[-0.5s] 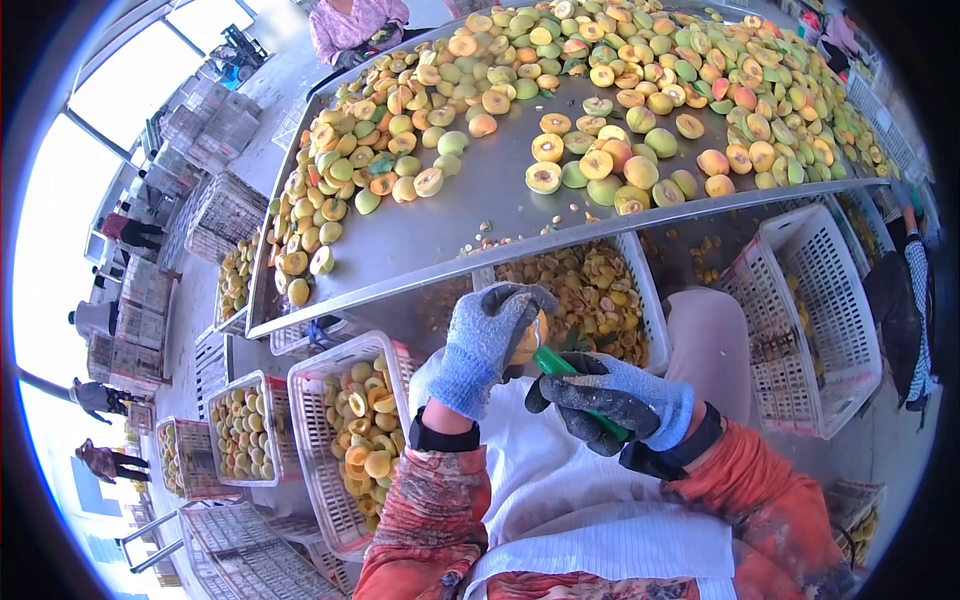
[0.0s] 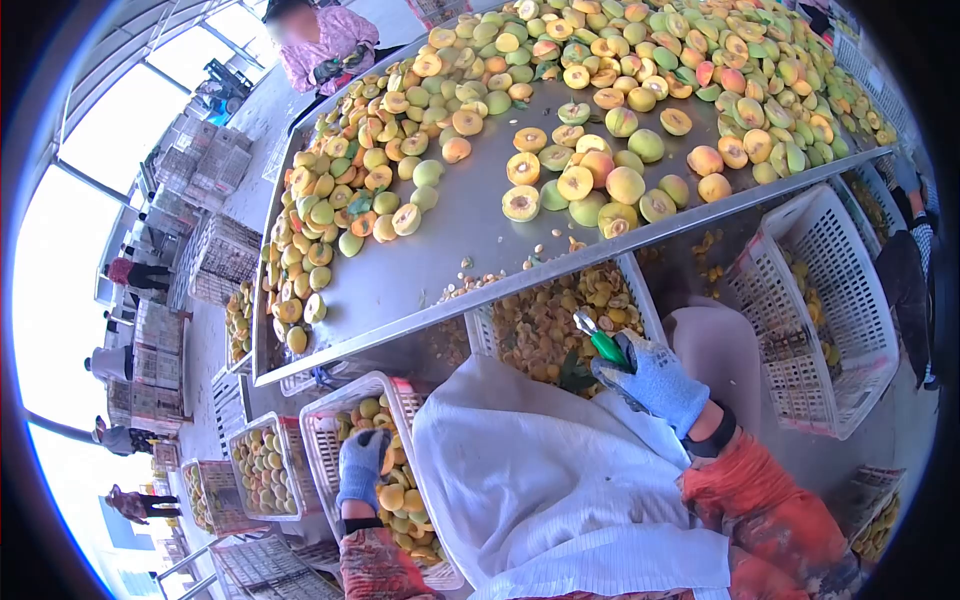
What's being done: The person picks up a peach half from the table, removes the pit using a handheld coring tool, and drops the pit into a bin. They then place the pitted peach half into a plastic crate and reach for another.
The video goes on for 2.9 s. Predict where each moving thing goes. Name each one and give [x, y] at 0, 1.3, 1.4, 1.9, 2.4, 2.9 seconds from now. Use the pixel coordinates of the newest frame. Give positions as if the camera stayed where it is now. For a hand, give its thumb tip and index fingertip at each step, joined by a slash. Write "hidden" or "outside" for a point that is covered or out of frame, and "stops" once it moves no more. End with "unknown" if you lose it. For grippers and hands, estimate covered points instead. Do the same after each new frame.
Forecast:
green-handled coring tool: [603, 342] [541, 403] [539, 421] [525, 471] [531, 413] [519, 447]
yellow-green peach half: [521, 202] [491, 403] [491, 422] [481, 462] [490, 388] [500, 386]
left hand: [376, 422]/[378, 418] [457, 380]/[486, 354] [463, 397]/[485, 371] [456, 438]/[464, 412] [470, 375]/[471, 355] [498, 376]/[485, 349]
right hand: [595, 370]/[602, 363] [552, 429]/[558, 381] [551, 444]/[557, 401] [522, 496]/[531, 461] [538, 434]/[544, 399] [510, 492]/[516, 456]

